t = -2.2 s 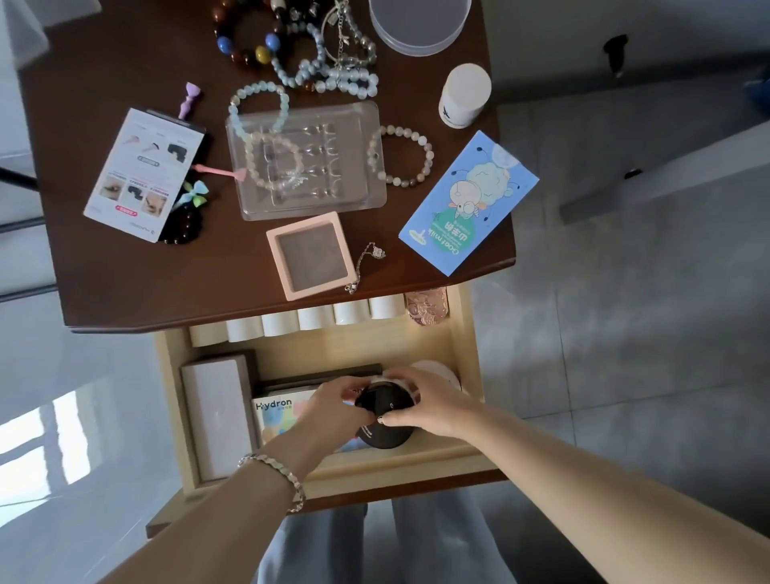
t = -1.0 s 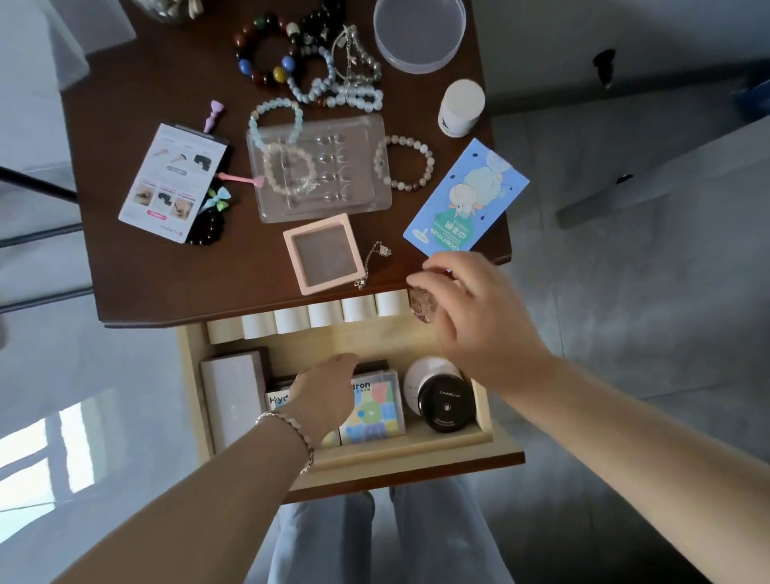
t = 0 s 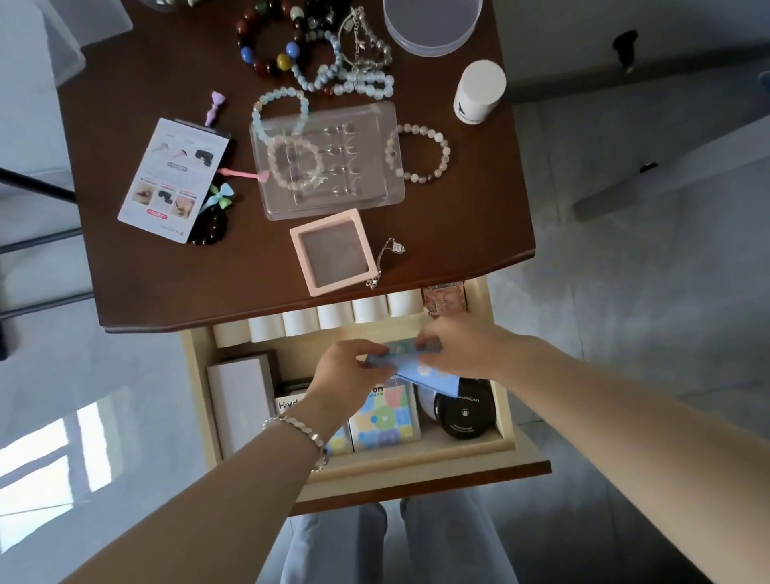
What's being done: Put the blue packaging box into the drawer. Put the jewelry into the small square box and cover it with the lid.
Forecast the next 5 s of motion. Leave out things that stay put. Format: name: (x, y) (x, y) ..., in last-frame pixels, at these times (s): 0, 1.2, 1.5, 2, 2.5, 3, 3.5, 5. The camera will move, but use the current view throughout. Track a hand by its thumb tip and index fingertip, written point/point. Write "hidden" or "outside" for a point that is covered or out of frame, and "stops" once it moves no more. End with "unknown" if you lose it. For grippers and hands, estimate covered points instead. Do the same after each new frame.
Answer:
blue packaging box: (416, 366) (433, 347) (433, 337) (395, 330) stops
small white bottle: (479, 92) (479, 92) (479, 92) (465, 109) (434, 328) (443, 301) (431, 302) (431, 302)
pink square frame box: (333, 252) (333, 252) (333, 252) (333, 252) (333, 252) (333, 252) (337, 245) (298, 340)
left hand: (393, 369)/(389, 353) (408, 346)/(408, 351) (398, 357)/(395, 345) (342, 337)/(354, 336) (336, 354)/(347, 350) (295, 307)/(302, 295) (347, 273)/(310, 197) (314, 340)/(312, 290)
right hand: (422, 349)/(417, 349) (454, 347)/(439, 320) (443, 323)/(442, 309) (458, 118)/(456, 70) (433, 331)/(423, 308) (418, 331)/(439, 306) (403, 277)/(390, 261) (245, 375)/(262, 265)

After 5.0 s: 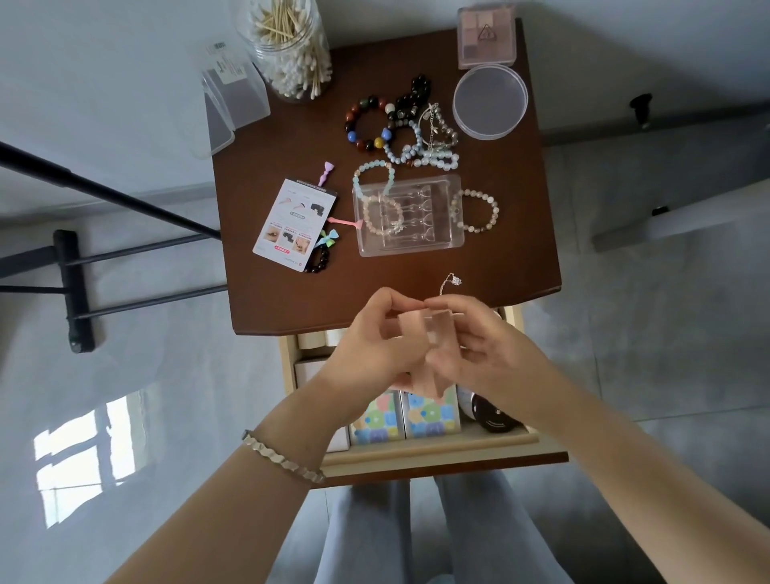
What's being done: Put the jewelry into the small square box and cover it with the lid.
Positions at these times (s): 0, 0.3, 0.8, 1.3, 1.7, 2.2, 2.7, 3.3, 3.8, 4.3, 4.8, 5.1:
pink square frame box: (427, 347) (445, 351) (456, 351) (413, 320) (368, 313) (352, 306) (375, 304) (407, 306) (405, 314) (397, 321) (406, 339) (390, 398)
thin silver charm chain: (449, 283) (449, 283) (449, 283) (449, 283) (449, 283) (446, 289) (434, 264) (411, 309) (412, 319) (402, 327) (408, 338) (392, 396)
left hand: (430, 347)/(426, 316) (432, 367)/(444, 325) (449, 360)/(450, 321) (355, 277)/(424, 299) (374, 295)/(379, 297) (330, 283)/(332, 282) (342, 271)/(367, 288) (373, 275)/(404, 288) (374, 271)/(399, 283) (444, 345)/(385, 278) (406, 357)/(397, 325) (342, 379)/(340, 366)
right hand: (416, 364)/(416, 305) (408, 388)/(421, 309) (427, 378)/(439, 315) (441, 320)/(408, 301) (395, 308)/(378, 299) (455, 273)/(460, 267) (432, 283)/(429, 272) (427, 311)/(427, 297) (427, 295)/(423, 281) (430, 316)/(418, 309) (442, 309)/(430, 300) (404, 373)/(401, 365)

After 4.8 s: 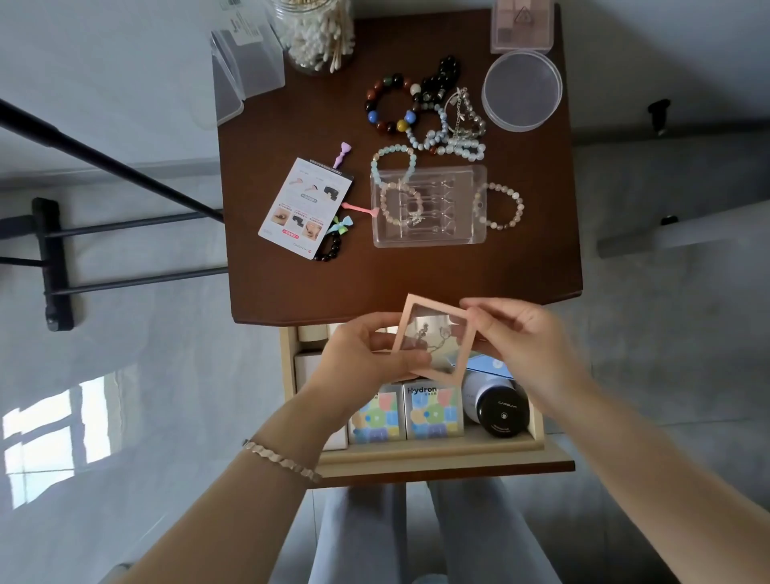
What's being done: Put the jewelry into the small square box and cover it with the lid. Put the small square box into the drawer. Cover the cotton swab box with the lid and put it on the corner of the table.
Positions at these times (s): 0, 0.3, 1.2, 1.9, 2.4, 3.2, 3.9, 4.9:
pink square frame box: (433, 340) (400, 398) (366, 423) stops
thin silver charm chain: (430, 338) (397, 396) hidden hidden hidden hidden hidden hidden
clear jar of cotton swabs: (315, 31) (315, 31) (315, 31) (308, 1) (330, 67) (396, 158) (381, 221) (347, 185)
round translucent lid: (522, 90) (522, 90) (522, 90) (522, 90) (527, 65) (449, 131) (414, 199) (358, 151)
left hand: (427, 358)/(414, 323) (348, 377)/(345, 362) (303, 248)/(316, 241) (311, 25)/(294, 16) (351, 85)/(317, 78) (447, 238)/outside (406, 292)/(381, 134) (381, 238)/(340, 113)
right hand: (468, 309)/(455, 298) (412, 372)/(408, 363) (408, 227)/(395, 232) (453, 73)/(444, 67) (507, 88)/(511, 93) (367, 181)/(446, 35) (347, 195)/(383, 116) (304, 137)/(350, 73)

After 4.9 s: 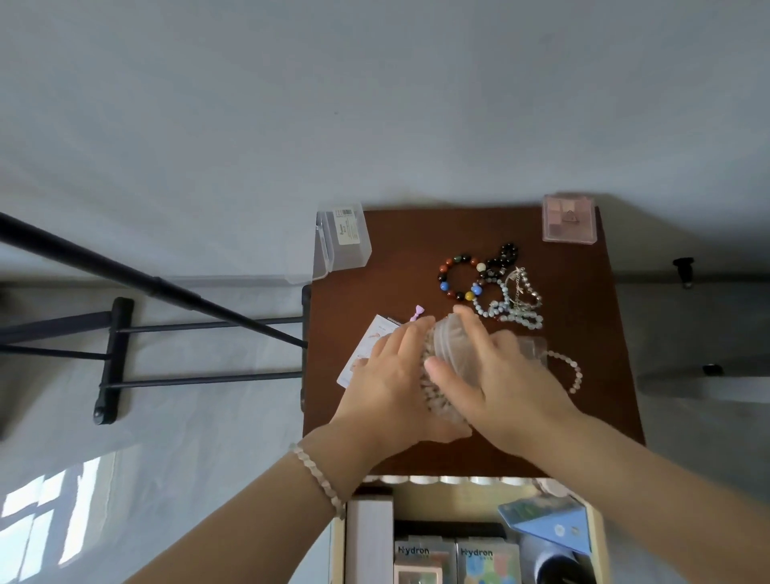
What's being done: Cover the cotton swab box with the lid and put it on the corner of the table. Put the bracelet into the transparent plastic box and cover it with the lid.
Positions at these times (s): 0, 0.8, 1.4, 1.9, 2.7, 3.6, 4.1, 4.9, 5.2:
clear jar of cotton swabs: (443, 376) (418, 216) stops
round translucent lid: (458, 355) (418, 203) stops
clear hinged plastic box: (342, 238) (332, 239) (369, 408) (330, 394) (373, 396) (386, 375) (441, 385) (474, 351) (466, 353)
black bead bracelet: (399, 397) (399, 397) (398, 397) (397, 398) (381, 402) (396, 381) (461, 393) (492, 372) (479, 365)
clear plastic blister package: (529, 349) (529, 349) (529, 349) (529, 349) (475, 368) (454, 445) stops
pale blue and cream bead bracelets: (462, 345) (462, 345) (462, 345) (462, 345) (462, 345) (467, 352) (458, 389) (491, 349) (482, 352)
beige bead bracelet: (562, 372) (562, 372) (562, 372) (562, 372) (562, 372) (562, 372) (562, 372) (506, 342) (488, 344)
left hand: (473, 428)/(438, 313) (354, 284)/(353, 289) (328, 387)/(325, 389) (283, 383)/(283, 387) (335, 382)/(332, 386) (344, 359)/(342, 366) (411, 366)/(413, 370) (446, 334)/(443, 344) (434, 335)/(432, 343)
right hand: (427, 359)/(453, 292) (357, 260)/(383, 233) (409, 385)/(395, 388) (401, 402)/(409, 399) (466, 405)/(472, 317) (473, 345)/(478, 340) (476, 387)/(468, 374) (501, 329)/(493, 329) (519, 319)/(523, 299)

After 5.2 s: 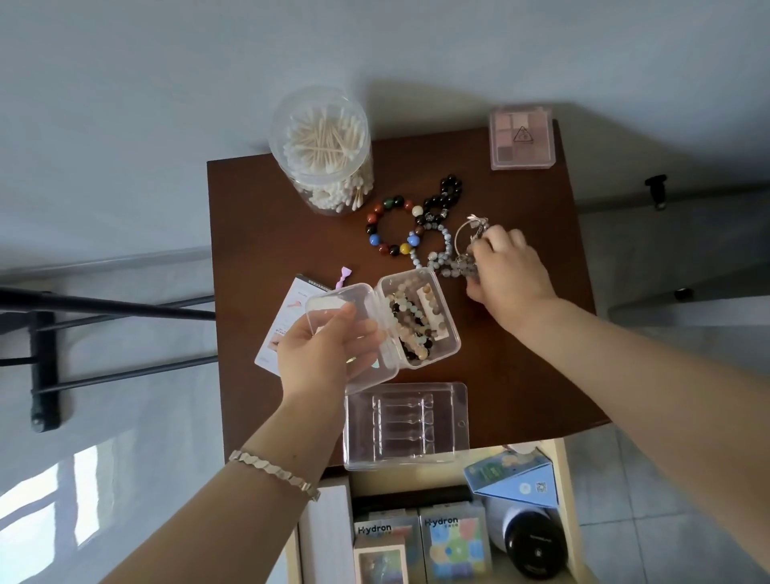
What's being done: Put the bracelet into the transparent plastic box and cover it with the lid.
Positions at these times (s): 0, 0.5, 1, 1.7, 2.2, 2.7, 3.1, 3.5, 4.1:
clear hinged plastic box: (402, 323) (399, 330) (375, 333) (362, 341) (363, 333) (360, 344) (360, 356) (359, 375) (421, 387)
white bead and silver bracelets: (470, 247) (462, 288) (383, 327) (368, 339) (383, 343) (379, 349) hidden hidden hidden
multicolored and gray-blue bead bracelets: (407, 232) (407, 232) (402, 232) (403, 297) (375, 321) (380, 330) (384, 334) (375, 349) (440, 371)
dark large-bead bracelet: (442, 197) (442, 197) (442, 197) (442, 197) (442, 197) (444, 251) (362, 359) (374, 385) (435, 410)
left hand: (356, 306)/(352, 318) (348, 314)/(345, 324) (318, 323)/(315, 321) (302, 331)/(299, 326) (304, 326)/(304, 320) (302, 332)/(296, 330) (305, 347)/(300, 348) (310, 361)/(308, 364) (363, 351)/(375, 339)
right hand: (468, 271)/(473, 246) (465, 290)/(469, 294) (428, 243)/(414, 205) (403, 328)/(380, 312) (395, 267)/(381, 292) (432, 255)/(428, 247) (372, 411)/(354, 382) (375, 416)/(382, 329) (449, 360)/(418, 361)

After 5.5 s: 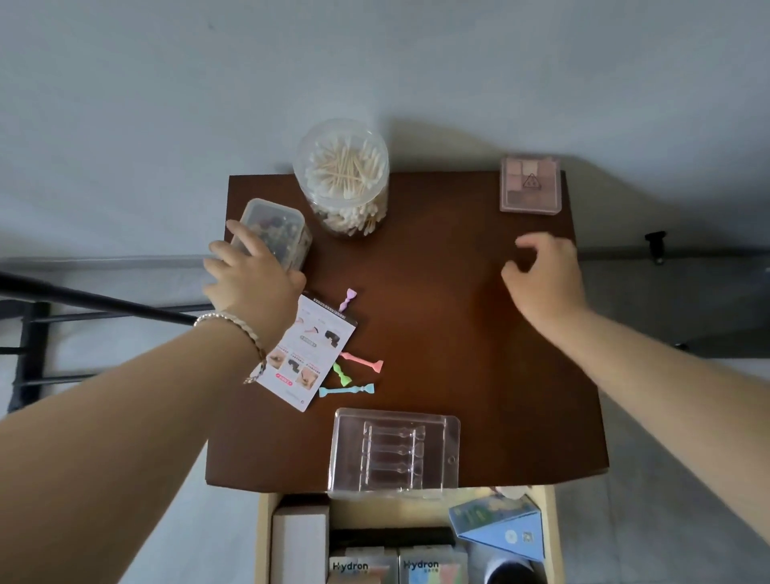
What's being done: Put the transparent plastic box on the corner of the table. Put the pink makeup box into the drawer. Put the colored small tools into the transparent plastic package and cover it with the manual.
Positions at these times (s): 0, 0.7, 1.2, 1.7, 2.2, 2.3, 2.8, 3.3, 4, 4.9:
clear plastic blister package: (395, 453) (395, 453) (395, 453) (395, 453) (395, 453) (398, 452) (421, 432) (481, 507) (440, 559) (223, 381)
pink eyeshadow palette: (531, 184) (452, 294) (396, 552) outside outside stops
left hand: (291, 269)/(225, 221) (302, 273)/(244, 210) (393, 529)/(399, 515) outside/(360, 542) (334, 578)/(338, 525) (323, 539)/(318, 485) (396, 495)/(372, 410) (493, 565)/(464, 446) (440, 536)/(481, 547) (145, 398)/(163, 379)
right hand: (509, 258)/(516, 235) (430, 326)/(460, 324) (403, 539)/(422, 456) (432, 568)/(424, 565) (417, 557)/(417, 525) (437, 490)/(452, 476) (432, 446)/(448, 458) (496, 456)/(476, 458) (438, 468)/(420, 512) (414, 462)/(402, 480)

